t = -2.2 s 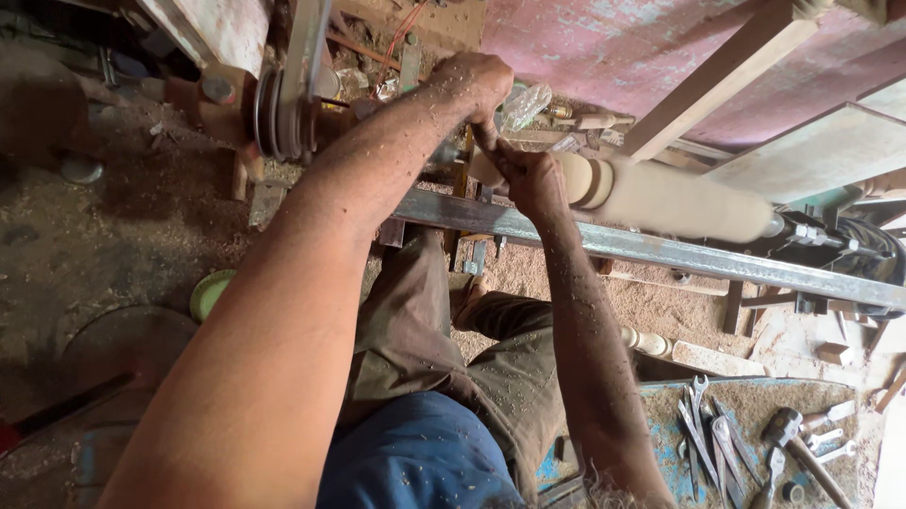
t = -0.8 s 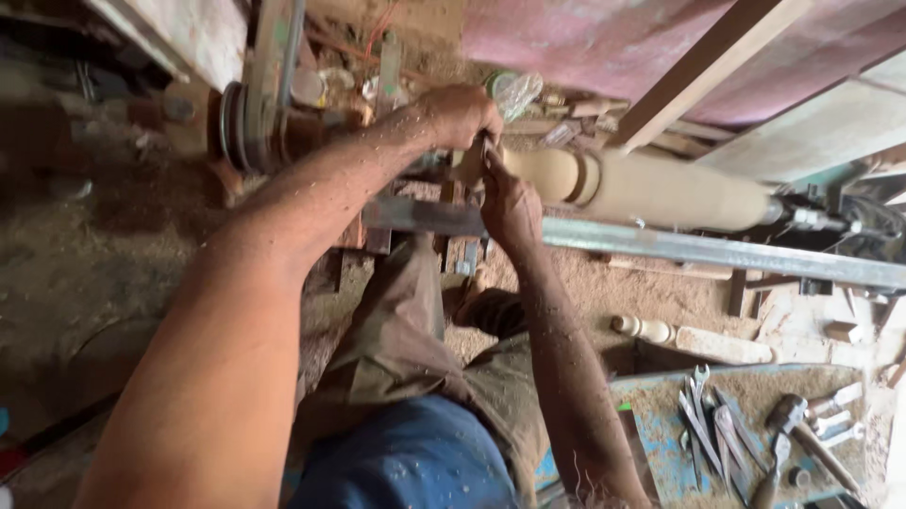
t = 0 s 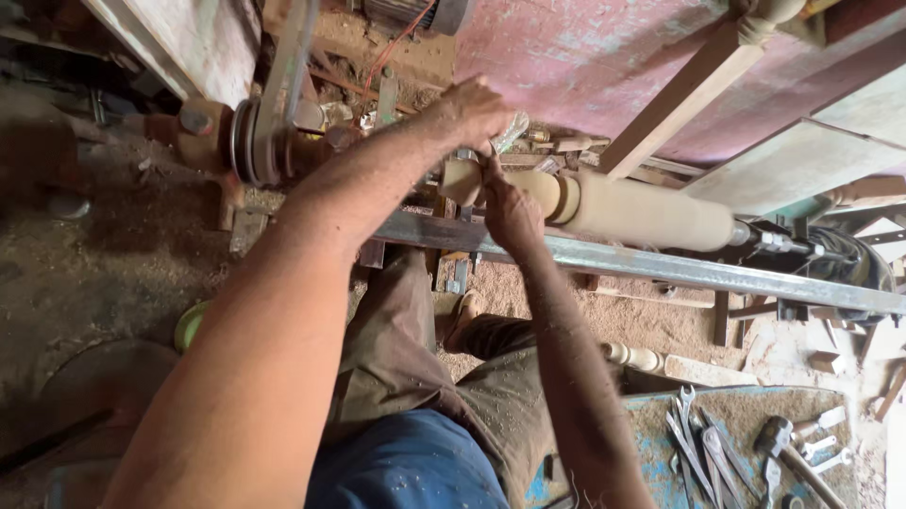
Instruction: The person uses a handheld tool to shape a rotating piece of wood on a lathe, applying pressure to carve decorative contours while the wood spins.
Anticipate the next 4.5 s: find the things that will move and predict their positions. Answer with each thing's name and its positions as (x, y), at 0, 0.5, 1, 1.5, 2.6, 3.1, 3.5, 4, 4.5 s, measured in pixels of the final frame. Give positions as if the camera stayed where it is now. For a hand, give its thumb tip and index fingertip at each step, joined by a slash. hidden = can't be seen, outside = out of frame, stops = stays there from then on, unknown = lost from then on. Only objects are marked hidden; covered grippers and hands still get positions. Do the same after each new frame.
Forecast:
flat steel turning chisel: (490, 157) (494, 163) (505, 157) (484, 173) (476, 153) (476, 158) (494, 134) (464, 154) (463, 156)
left hand: (479, 140)/(473, 131) (490, 159)/(499, 126) (483, 134)/(485, 131) (461, 158)/(487, 164) (455, 176)/(459, 167) (450, 161)/(462, 155) (483, 143)/(465, 124) (469, 136)/(456, 115) (464, 123)/(461, 113)
right hand: (501, 181)/(489, 149) (507, 179)/(494, 161) (503, 195)/(494, 165) (490, 172)/(487, 163) (498, 168)/(466, 164) (505, 169)/(471, 161) (512, 159)/(505, 128) (489, 177)/(484, 185) (482, 194)/(473, 180)

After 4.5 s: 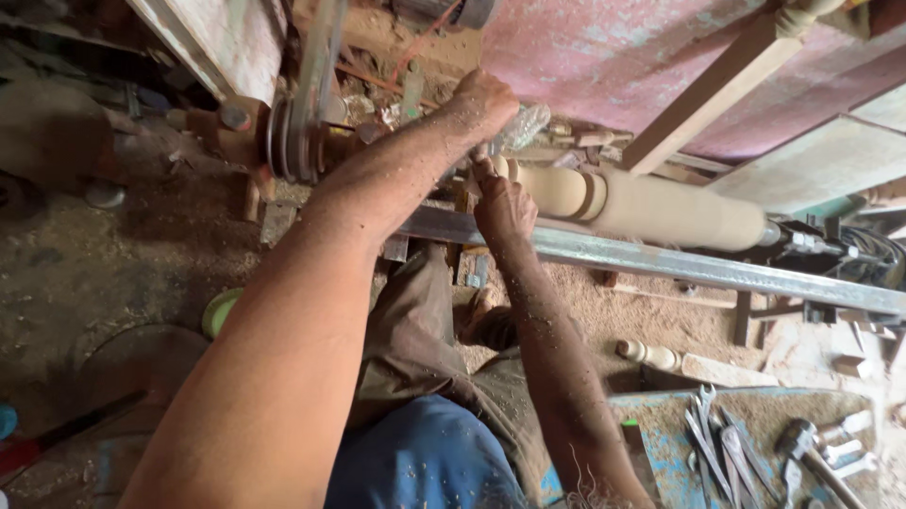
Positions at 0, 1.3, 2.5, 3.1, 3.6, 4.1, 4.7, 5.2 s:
flat steel turning chisel: (481, 157) (530, 174) (519, 172) (525, 145) (522, 151) (526, 159) (525, 185) (531, 183)
left hand: (483, 124)/(479, 114) (548, 144)/(545, 129) (506, 149)/(502, 147) (515, 135)/(517, 136) (512, 131)/(500, 141) (515, 164)/(506, 140) (524, 165)/(530, 149) (533, 184)/(525, 155)
right hand: (499, 196)/(491, 181) (526, 196)/(517, 204) (520, 214)/(511, 191) (527, 175)/(524, 167) (524, 194)/(522, 160) (535, 192)/(527, 168) (522, 226)/(532, 194) (525, 232)/(541, 194)

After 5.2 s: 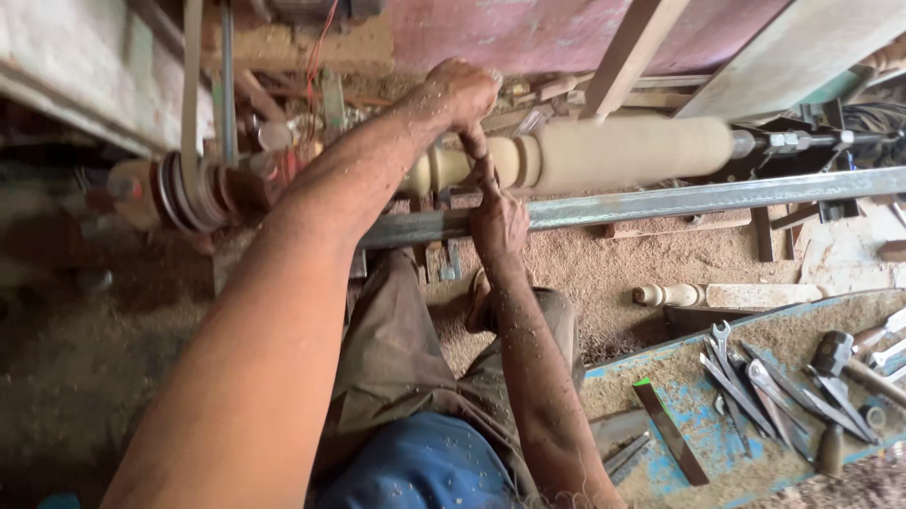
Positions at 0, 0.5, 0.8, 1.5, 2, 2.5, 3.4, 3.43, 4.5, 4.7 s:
flat steel turning chisel: (477, 147) (499, 152) (515, 148) (507, 156) (514, 145) (508, 136) (487, 140) (486, 139) (483, 147) (481, 152)
left hand: (479, 147)/(459, 120) (515, 123)/(498, 116) (498, 124)/(494, 118) (496, 151)/(472, 155) (510, 129)/(480, 140) (501, 124)/(479, 135) (482, 129)/(476, 113) (482, 130)/(474, 116) (479, 143)/(472, 110) (480, 127)/(481, 104)
right hand: (488, 199)/(492, 155) (502, 207)/(516, 166) (523, 203)/(540, 165) (519, 179)/(512, 148) (535, 159)/(514, 145) (541, 140)/(497, 131) (501, 156)/(483, 141) (498, 155)/(483, 143) (494, 173)/(492, 183) (485, 165)/(484, 169)

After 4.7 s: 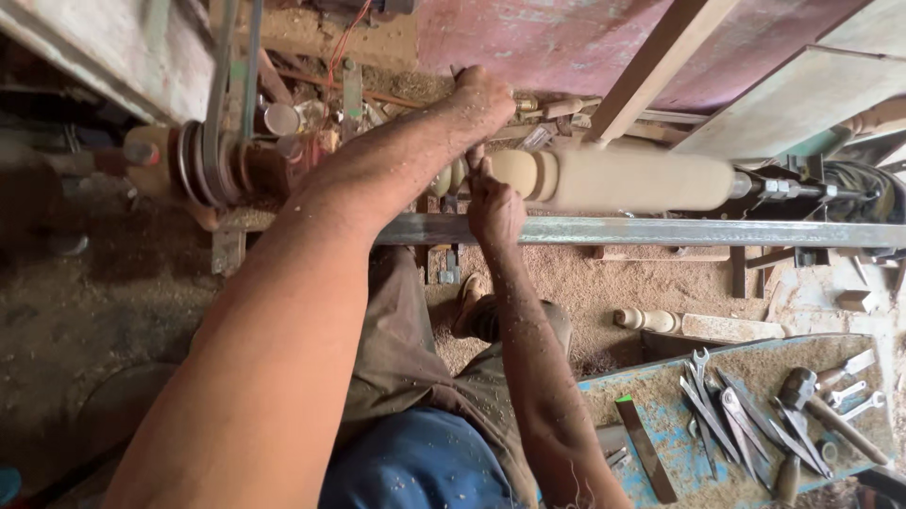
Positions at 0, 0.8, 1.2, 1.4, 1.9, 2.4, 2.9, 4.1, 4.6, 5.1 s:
flat steel turning chisel: (476, 157) (490, 157) (473, 156) (467, 160) (475, 165) (517, 157) (522, 156) (507, 155) (507, 153) (547, 126)
left hand: (476, 132)/(479, 109) (494, 162)/(476, 133) (470, 160)/(451, 126) (472, 145)/(469, 117) (481, 155)/(468, 128) (536, 127)/(507, 112) (515, 119)/(511, 101) (498, 138)/(489, 127) (500, 138)/(491, 122) (534, 114)/(511, 77)
right hand: (478, 170)/(477, 174) (515, 179)/(511, 181) (494, 180)/(482, 181) (472, 185)/(463, 191) (478, 186)/(487, 160) (528, 204)/(526, 182) (535, 210)/(540, 164) (522, 194)/(534, 157) (525, 195)/(531, 154) (562, 175)/(568, 148)

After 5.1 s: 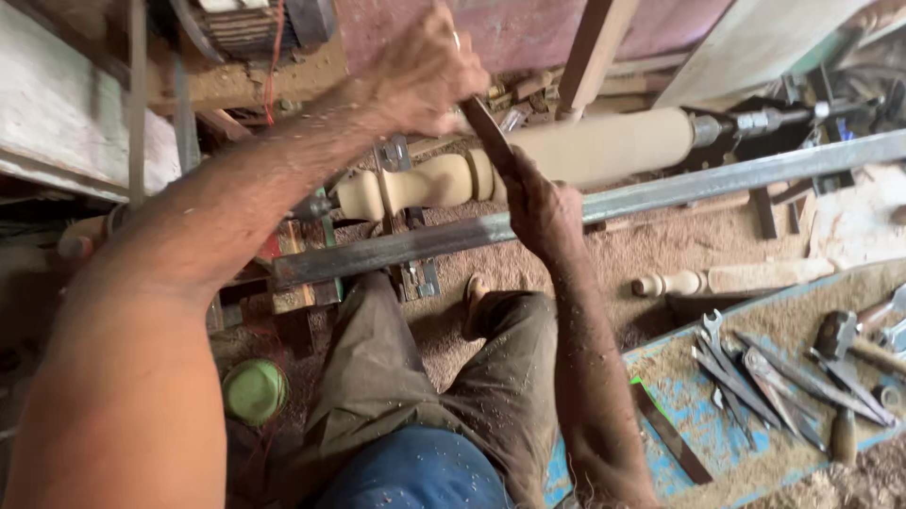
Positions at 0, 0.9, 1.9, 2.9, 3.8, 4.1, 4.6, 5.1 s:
flat steel turning chisel: (488, 136) (478, 168) (430, 155) (434, 170) (432, 158) (430, 151) (430, 168) (412, 153)
left hand: (473, 127)/(440, 95) (474, 154)/(453, 170) (429, 153)/(420, 164) (442, 140)/(436, 119) (433, 122)/(429, 109) (438, 140)/(431, 115) (443, 135)/(439, 126) (418, 142)/(404, 134)
right hand: (514, 182)/(517, 154) (485, 173)/(478, 176) (465, 166)/(463, 175) (459, 186)/(455, 183) (468, 171)/(463, 169) (456, 160)/(459, 174) (445, 195)/(440, 196) (429, 183)/(424, 161)

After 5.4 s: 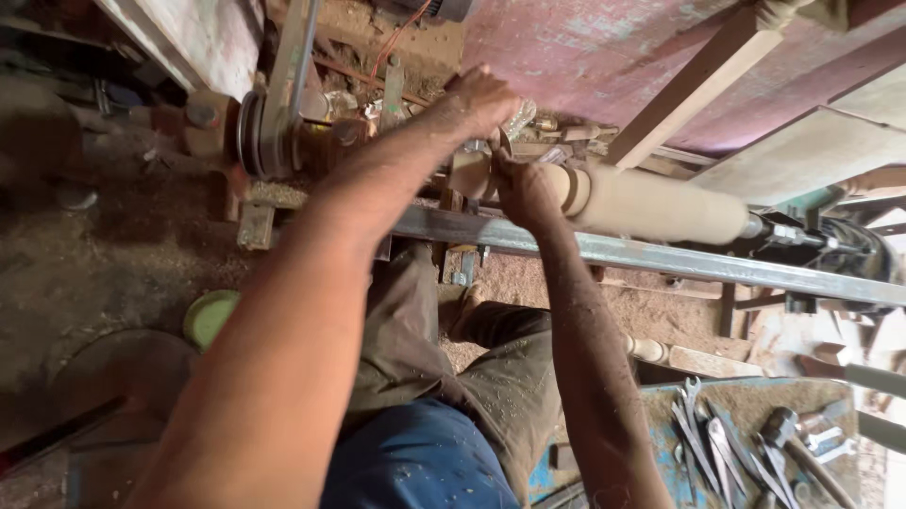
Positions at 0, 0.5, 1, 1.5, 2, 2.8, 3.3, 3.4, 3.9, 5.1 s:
flat steel turning chisel: (500, 146) (496, 148) (473, 166) (477, 157) (643, 207) (581, 491) stops
flat steel chisel with green tip: hidden hidden hidden hidden hidden (508, 197) (578, 331) (569, 261) (495, 177) (547, 190)
left hand: (495, 130)/(488, 122) (497, 154)/(488, 132) (473, 162)/(485, 124) (483, 141)/(475, 121) (482, 53)/(469, 29) (355, 291)/(353, 282) (593, 357)/(633, 303) (579, 262)/(573, 225) (503, 148)/(509, 130) (558, 161)/(553, 155)
right hand: (499, 169)/(490, 168) (501, 172)/(495, 173) (481, 204)/(471, 178) (493, 195)/(477, 154) (627, 246)/(620, 246) (548, 228)/(559, 206) (612, 356)/(624, 327) (592, 293)/(604, 263) (499, 204)/(497, 201) (551, 220)/(571, 211)

